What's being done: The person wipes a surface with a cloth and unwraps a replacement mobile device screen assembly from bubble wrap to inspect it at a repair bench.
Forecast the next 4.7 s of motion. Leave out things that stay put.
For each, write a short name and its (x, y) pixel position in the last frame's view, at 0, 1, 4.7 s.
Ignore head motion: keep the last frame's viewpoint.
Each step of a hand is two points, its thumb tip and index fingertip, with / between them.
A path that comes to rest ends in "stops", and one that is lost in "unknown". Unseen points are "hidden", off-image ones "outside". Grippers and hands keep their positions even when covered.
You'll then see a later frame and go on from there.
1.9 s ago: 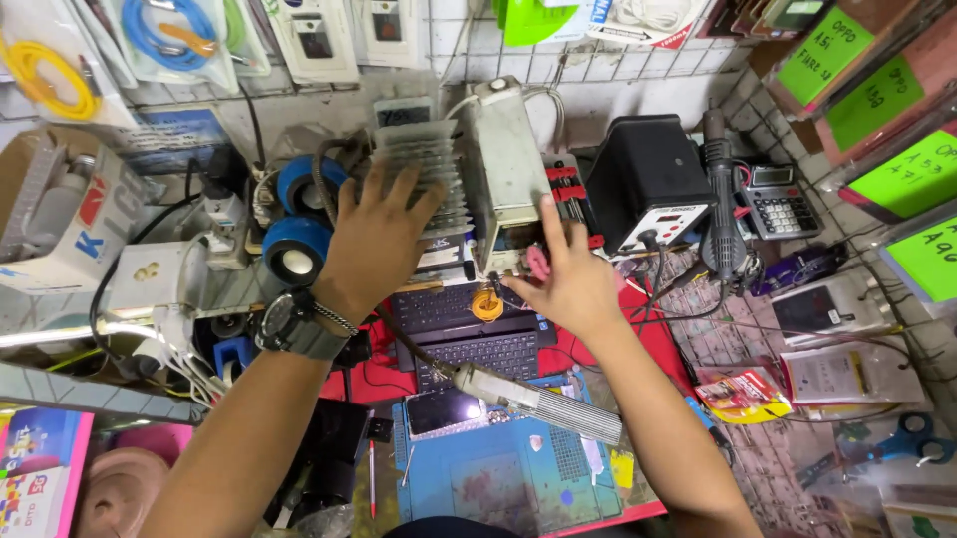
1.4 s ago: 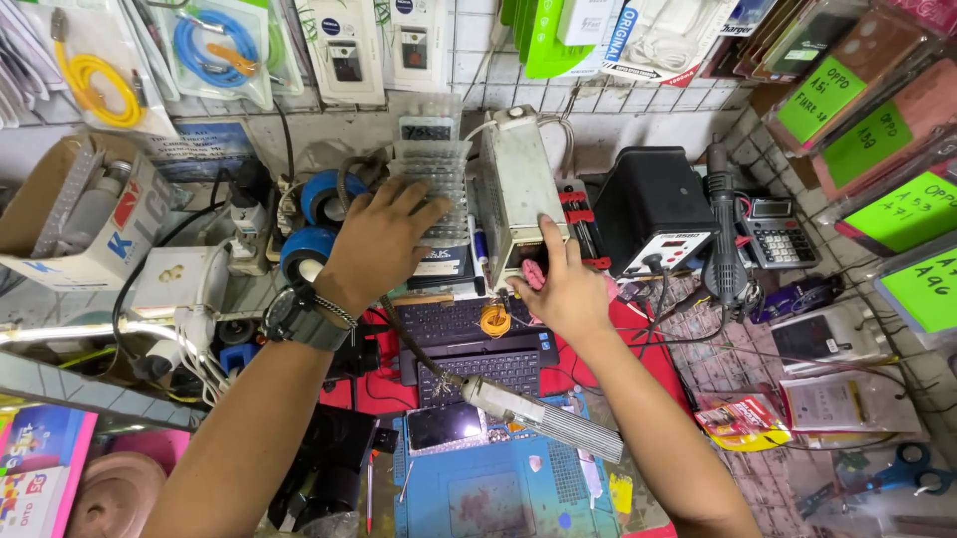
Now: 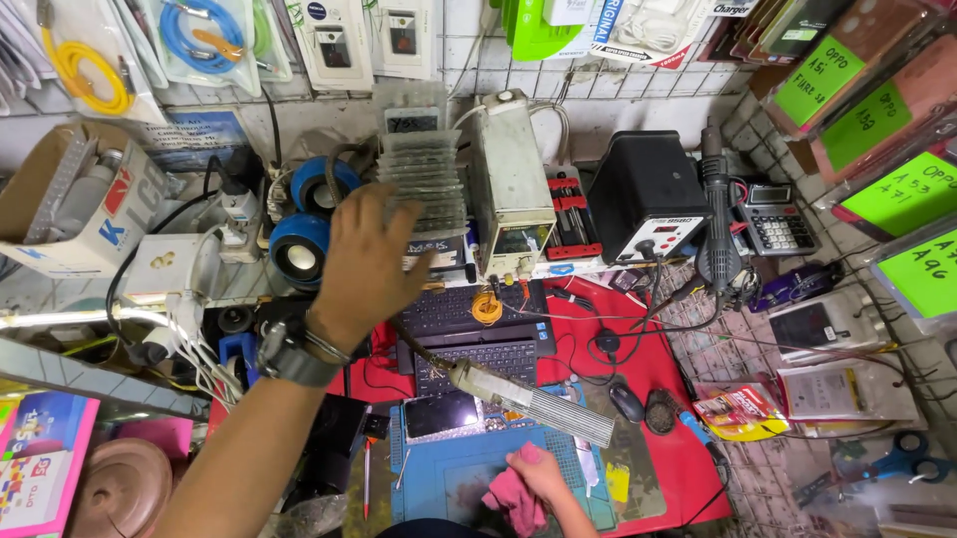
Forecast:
left hand: (435, 250)/(424, 204) (499, 264)/(511, 207) unknown
right hand: (506, 453)/(512, 460) (522, 490)/(545, 481) unknown

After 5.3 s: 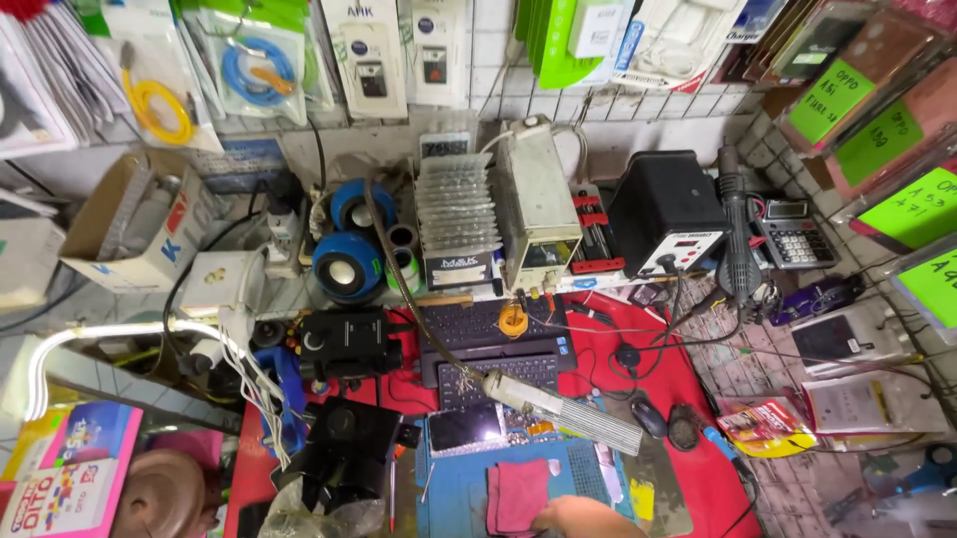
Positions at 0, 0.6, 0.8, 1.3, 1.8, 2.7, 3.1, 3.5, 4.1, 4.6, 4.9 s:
blue phone screen in bubble wrap sleeve: hidden hidden hidden hidden hidden (440, 148) (438, 126) (438, 107) (490, 181) (515, 262) (515, 282)
stack of bubble-wrapped screens: (456, 206) (456, 206) (456, 206) (444, 164) (443, 140) (453, 196) stops
right hand: outside/(521, 532) (544, 481)/(535, 466) (540, 370)/(545, 368) (481, 209)/(471, 181) (457, 199)/(478, 91) (465, 144)/(458, 136) (464, 100)/(457, 95) (454, 106)/(455, 91) (517, 251)/(474, 187) (539, 318)/(566, 231) (544, 333)/(571, 254)

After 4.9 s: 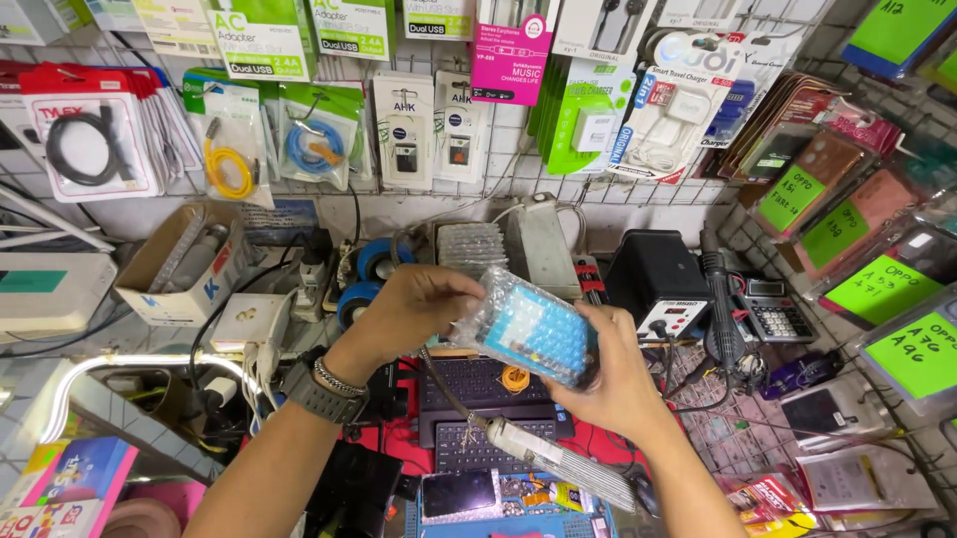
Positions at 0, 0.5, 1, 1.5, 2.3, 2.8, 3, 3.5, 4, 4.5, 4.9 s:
blue phone screen in bubble wrap sleeve: (529, 327) (529, 365) (528, 370) (533, 377) (516, 393) (525, 378) (523, 378) (524, 377) (524, 374) (514, 380) (515, 382)
left hand: (474, 307)/(484, 293) (479, 352)/(490, 346) (473, 354)/(444, 369) (476, 363)/(498, 364) (490, 378)/(508, 369) (463, 352)/(479, 356) (462, 352)/(473, 354) (450, 346)/(466, 349) (458, 319)/(452, 339) (458, 327)/(464, 340) (458, 337)/(470, 341)
right hand: (553, 378)/(578, 306) (549, 421)/(575, 337) (538, 422)/(573, 343) (555, 427)/(598, 351) (525, 432)/(555, 351) (593, 408)/(594, 355) (611, 386)/(599, 387) (613, 380)/(600, 384) (571, 419)/(612, 348) (535, 435)/(565, 361) (537, 432)/(564, 362)

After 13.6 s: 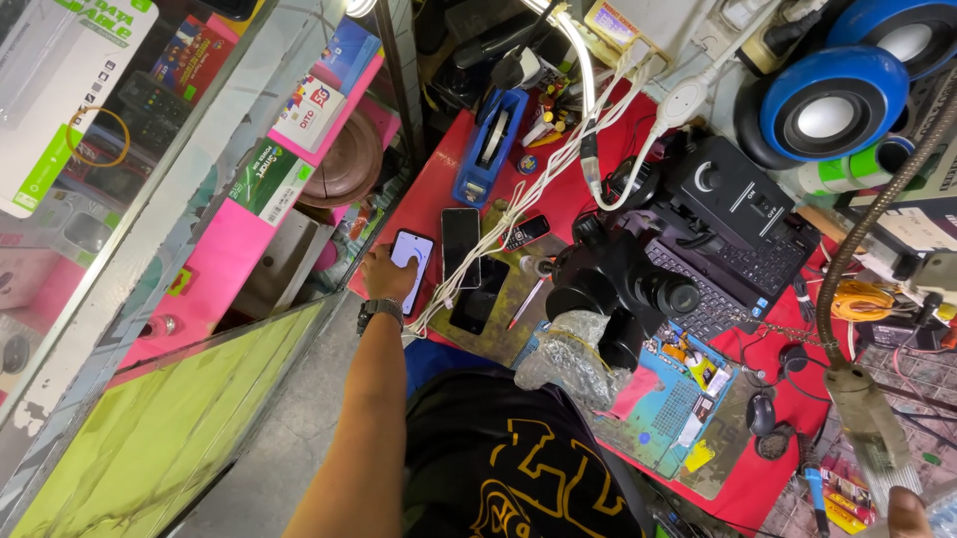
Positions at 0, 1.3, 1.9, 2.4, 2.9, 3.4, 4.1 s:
blue phone screen in bubble wrap sleeve: hidden (938, 505) (943, 499) outside outside outside outside
left hand: (414, 258)/(388, 248) (402, 267)/(383, 256) (395, 303)/(360, 281) (411, 302)/(359, 277) (411, 247)/(387, 211) outside outside

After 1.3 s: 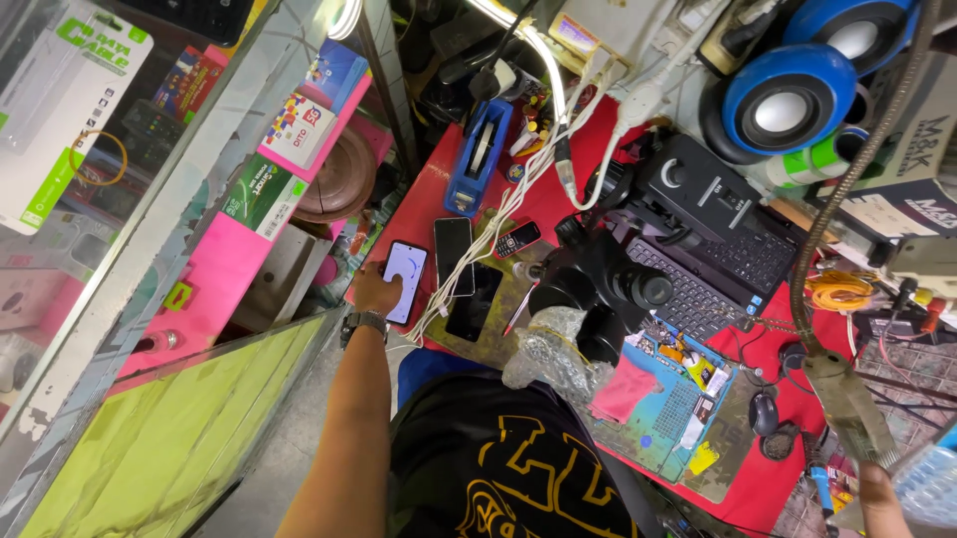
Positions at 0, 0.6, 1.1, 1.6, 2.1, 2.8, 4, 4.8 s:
blue phone screen in bubble wrap sleeve: (935, 490) (925, 476) outside outside outside outside outside outside
left hand: (399, 277)/(380, 267) (392, 312)/(358, 291) (408, 310)/(356, 288) (401, 253)/(377, 219) outside outside outside outside
right hand: (886, 460)/(952, 455) (825, 462)/(922, 477) (841, 484)/outside (899, 506)/outside (923, 506)/outside outside outside outside

